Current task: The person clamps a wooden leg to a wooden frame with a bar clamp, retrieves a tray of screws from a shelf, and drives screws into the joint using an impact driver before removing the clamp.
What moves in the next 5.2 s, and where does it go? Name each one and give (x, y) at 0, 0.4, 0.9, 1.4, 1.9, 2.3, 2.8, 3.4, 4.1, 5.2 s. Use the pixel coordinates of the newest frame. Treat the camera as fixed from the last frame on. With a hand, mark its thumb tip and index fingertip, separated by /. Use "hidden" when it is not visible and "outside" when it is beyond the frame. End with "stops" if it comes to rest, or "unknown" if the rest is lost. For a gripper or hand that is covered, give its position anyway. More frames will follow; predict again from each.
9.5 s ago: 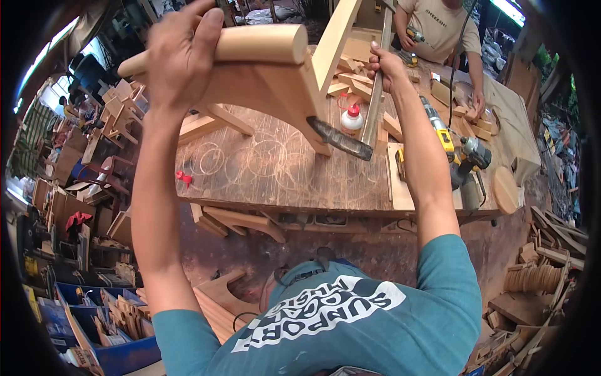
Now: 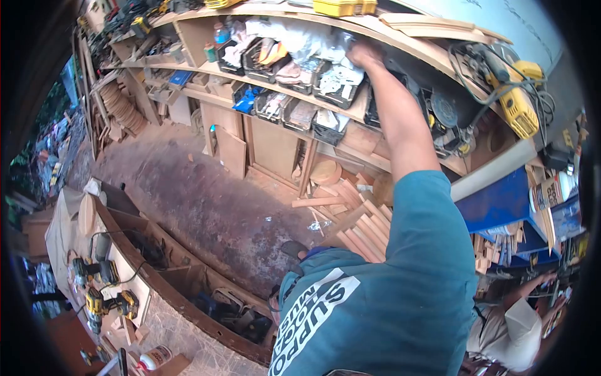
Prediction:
black tray of screws: (377, 108) (377, 108) (388, 98) (390, 117) (333, 176) (206, 275) (163, 323) (156, 327) stops
right hand: (346, 53)/(350, 48) (380, 70)/(387, 66) (380, 111)/(377, 118) (382, 138)/(382, 133) (348, 207)/(339, 195) (231, 276)/(220, 273) (167, 312)/(171, 309) (159, 323)/(157, 324) (163, 324)/(159, 322) (71, 296)/(68, 299)

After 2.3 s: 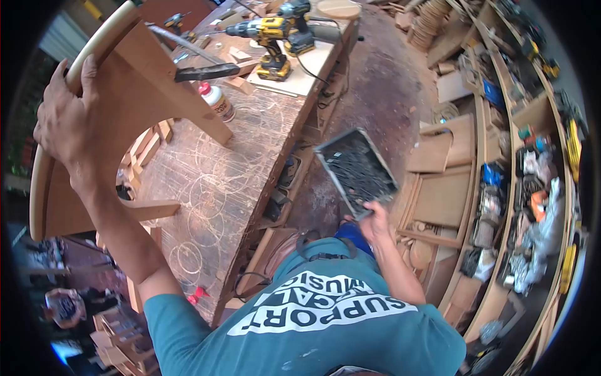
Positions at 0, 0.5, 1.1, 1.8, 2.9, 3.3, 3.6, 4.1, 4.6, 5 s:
wooden chair frame with arched panel: (117, 108) (126, 98) (146, 75) (95, 187) (144, 77) (145, 91) (145, 96) (140, 102) (143, 92) (136, 106)
black tray of screws: (357, 172) (269, 113) (267, 107) stops
left hand: (90, 60)/(63, 62) (102, 49)/(77, 60) (128, 23)/(98, 32) (137, 31)/(96, 61) (102, 37)/(75, 65) (84, 57)/(66, 87) (78, 68)/(65, 94) (71, 76)/(60, 99) (80, 61)/(64, 86) (70, 77)/(59, 101)
right hand: (366, 204)/(361, 187) (289, 120)/(289, 123) (277, 112)/(272, 109) (273, 116)/(272, 110) outside (249, 24)/(244, 26) (250, 24)/(244, 28) (251, 24)/(243, 30) (252, 25)/(248, 29) (306, 2)/outside

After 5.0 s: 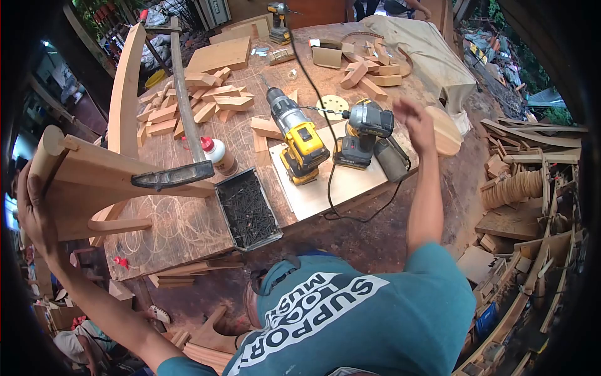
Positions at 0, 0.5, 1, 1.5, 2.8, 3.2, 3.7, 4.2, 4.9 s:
wooden chair frame with arched panel: (92, 188) (89, 184) (92, 180) (93, 179) (80, 183) (81, 182) (93, 183) stops
gray and black impact driver: (364, 129) (366, 126) (393, 139) (395, 158) (357, 153) stops
small black screw: (309, 108) (309, 108) (348, 92) hidden hidden hidden hidden hidden hidden
left hand: (31, 175)/(34, 160) (29, 170)/(34, 156) (32, 160)/(35, 147) (33, 153)/(34, 142) (26, 162)/(29, 151) (29, 164)/(30, 151) (30, 173)/(31, 159) (31, 174)/(35, 159) (32, 169)/(36, 157)
right hand: (397, 117)/(394, 100) (356, 140)/(361, 122) (377, 146)/(386, 133) (380, 158)/(391, 150) (357, 165)/(354, 158) (371, 159)/(370, 153) (343, 84)/(340, 84) (328, 81)/(327, 83) (334, 91)/(328, 89)

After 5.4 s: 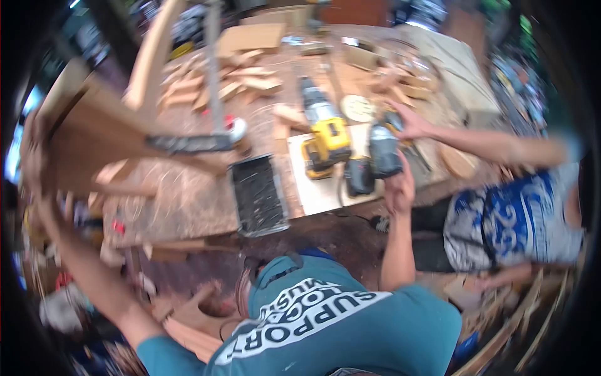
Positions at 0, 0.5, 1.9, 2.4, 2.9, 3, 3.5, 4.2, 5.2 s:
wooden chair frame with arched panel: (99, 141) (86, 156) (84, 159) (85, 159) (87, 161) (88, 160) (92, 154) (92, 153) (80, 164)
long metal bar clamp: (215, 80) (215, 80) (215, 80) (215, 80) (215, 80) (215, 80) (215, 80) (215, 80) (203, 73)
long curved wooden leg: (152, 56) (152, 56) hidden hidden hidden hidden hidden hidden (152, 41)
gray and black impact driver: (380, 155) (380, 154) (204, 264) (193, 247) (185, 247) (183, 245) (182, 240) (179, 238) (180, 248)
left hand: (39, 115)/(43, 102) (45, 108)/(48, 98) (62, 112)/(55, 94) (63, 115)/(54, 97) (62, 117)/(54, 92) (62, 117)/(54, 91) (64, 112)/(56, 86) (63, 110)/(56, 87) (67, 118)/(96, 51)
right hand: (394, 179)/(394, 151) (366, 157)/(372, 152) (189, 265)/(188, 256) (177, 255)/(182, 250) (170, 253)/(176, 245) (168, 252)/(174, 244) (165, 249)/(170, 238) (167, 248)/(171, 233) (166, 256)/(175, 233)

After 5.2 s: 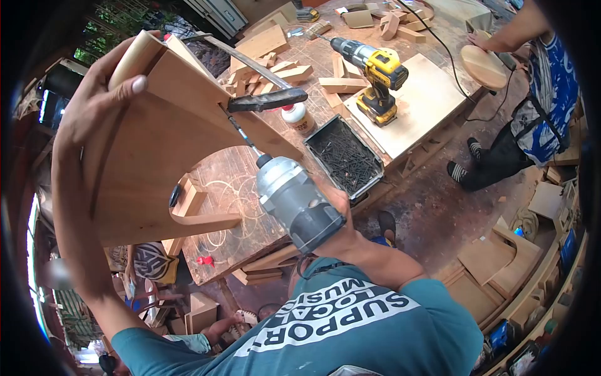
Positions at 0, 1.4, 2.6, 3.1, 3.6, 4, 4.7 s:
wooden chair frame with arched panel: (160, 146) (168, 125) (169, 89) (166, 99) (171, 90) stops
long metal bar clamp: (249, 62) (250, 55) (238, 52) (235, 51) (237, 51) stops
long curved wooden leg: (188, 54) (198, 45) (196, 46) (195, 50) (199, 46) stops
left hand: (147, 79)/(153, 44) (152, 63)/(184, 53) (131, 82)/(154, 66) (124, 99)/(146, 75) (132, 91)/(151, 74) (133, 94)/(152, 74) (130, 100)/(152, 76)
right hand: (284, 223)/(289, 186) (293, 229)/(298, 170) (297, 201)/(294, 162) (295, 200)/(292, 160) (297, 193)/(288, 155) stops

